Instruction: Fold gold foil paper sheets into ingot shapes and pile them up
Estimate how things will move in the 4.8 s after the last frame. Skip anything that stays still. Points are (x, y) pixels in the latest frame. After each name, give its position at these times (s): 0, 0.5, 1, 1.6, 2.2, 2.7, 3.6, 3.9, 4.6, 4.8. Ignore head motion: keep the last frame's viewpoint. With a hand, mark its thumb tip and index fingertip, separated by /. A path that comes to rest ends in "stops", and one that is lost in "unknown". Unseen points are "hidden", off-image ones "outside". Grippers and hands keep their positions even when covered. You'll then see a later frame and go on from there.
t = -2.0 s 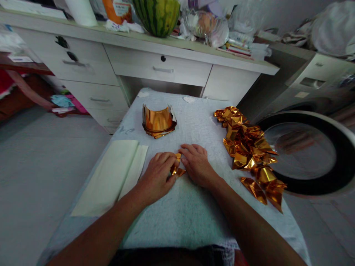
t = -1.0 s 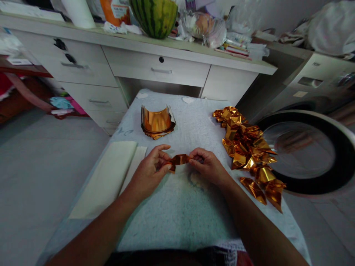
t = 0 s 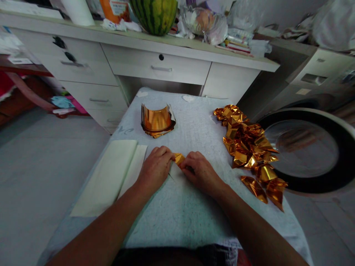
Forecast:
left hand: (171, 159)/(176, 161) (170, 169)/(177, 171) (177, 185)/(176, 178) (175, 171)/(176, 176) (175, 172)/(173, 176) (175, 171)/(173, 176) (175, 169)/(175, 174) (175, 169)/(175, 174) (173, 170)/(177, 171) (172, 171)/(177, 171)
right hand: (185, 169)/(182, 172) (187, 181)/(180, 174) (186, 175)/(181, 177) (183, 175)/(182, 174) (188, 167)/(182, 166) (184, 172)/(181, 166) (183, 171)/(181, 166) (182, 171)/(180, 166) (181, 170)/(178, 159) (179, 170)/(178, 157)

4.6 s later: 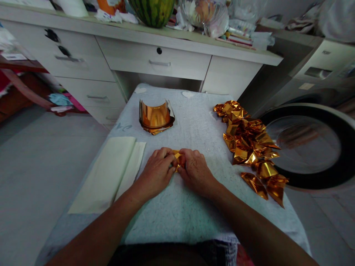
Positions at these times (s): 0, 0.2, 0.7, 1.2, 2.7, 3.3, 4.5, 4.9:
left hand: (173, 167)/(177, 167) (171, 168)/(176, 168) (166, 169)/(177, 167) (166, 174)/(177, 169) (169, 165)/(172, 163) (172, 165)/(173, 167) (172, 162)/(168, 165) (171, 161)/(168, 164)
right hand: (181, 167)/(178, 156) (178, 167)/(177, 154) (188, 171)/(177, 156) (187, 173)/(180, 168) (191, 164)/(186, 166) (190, 164)/(187, 168) (188, 159)/(192, 164) (187, 159)/(192, 164)

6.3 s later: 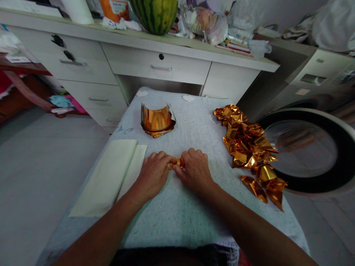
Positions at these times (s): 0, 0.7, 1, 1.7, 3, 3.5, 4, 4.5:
left hand: (168, 165)/(175, 165) (169, 166)/(176, 164) (167, 166)/(176, 164) (166, 167)/(177, 164) (169, 160)/(175, 159) (172, 160)/(177, 154) stops
right hand: (174, 166)/(183, 164) (181, 165)/(186, 162) (188, 165)/(192, 158) (195, 164)/(193, 159) (188, 159)/(186, 160) stops

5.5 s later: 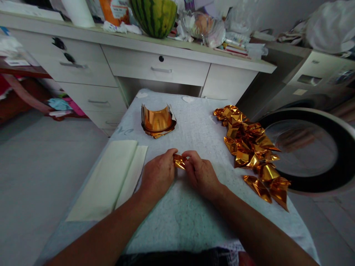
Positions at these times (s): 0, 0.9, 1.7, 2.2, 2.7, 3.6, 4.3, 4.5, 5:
gold foil paper ingot: (179, 161) (182, 162) (187, 165) (186, 164) (187, 167) (188, 162) (183, 162) stops
left hand: (172, 159)/(177, 152) (174, 156)/(175, 163) (178, 161)/(175, 165) (179, 160)/(175, 163) (179, 163)/(174, 165) (176, 171)/(182, 173) (176, 161)/(180, 160) (176, 160)/(180, 158) (175, 158)/(180, 157)
right hand: (187, 162)/(182, 157) (193, 162)/(192, 162) (198, 169)/(196, 163) (197, 168)/(195, 166) (196, 168)/(199, 166) (194, 157)/(196, 159) (190, 160)/(190, 162) stops

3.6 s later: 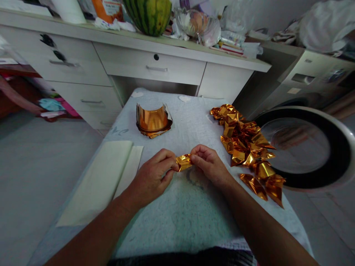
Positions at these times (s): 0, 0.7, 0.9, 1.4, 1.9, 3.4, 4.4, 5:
gold foil paper ingot: (184, 162) (179, 162) (179, 162) (179, 161) (179, 162) (181, 161) (180, 160) (181, 154)
left hand: (172, 171)/(178, 173) (172, 161)/(176, 159) (172, 160)/(176, 158) (171, 158)/(176, 157) (172, 160)/(177, 160) (172, 161)/(178, 154) (173, 157)/(177, 152) (170, 152)/(175, 151)
right hand: (190, 156)/(192, 158) (186, 160)/(186, 162) (187, 160)/(186, 163) (187, 159)/(186, 161) (187, 159)/(184, 162) (188, 158)/(185, 160) (187, 158)/(185, 159) (192, 157)/(192, 157)

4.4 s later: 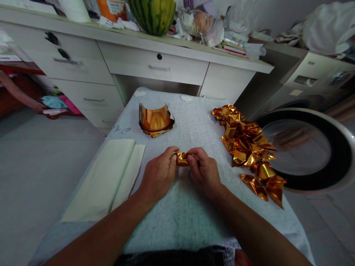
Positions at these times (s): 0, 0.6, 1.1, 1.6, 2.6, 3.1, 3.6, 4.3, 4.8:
gold foil paper ingot: (182, 159) (183, 153) (197, 138) (243, 112) stops
left hand: (175, 156)/(179, 151) (173, 151)/(177, 150) (174, 153)/(175, 150) (176, 156)/(177, 153) (176, 159)/(179, 158) (153, 144)/(156, 146) (145, 144)/(148, 145) (147, 144)/(150, 145) (148, 144)/(149, 145)
right hand: (189, 157)/(187, 158) (194, 157)/(194, 157) (204, 147)/(204, 146) (229, 129)/(235, 123) (196, 143)/(193, 141) (167, 136)/(160, 133) (161, 130)/(158, 125) (162, 131)/(160, 132) (162, 131)/(160, 132)

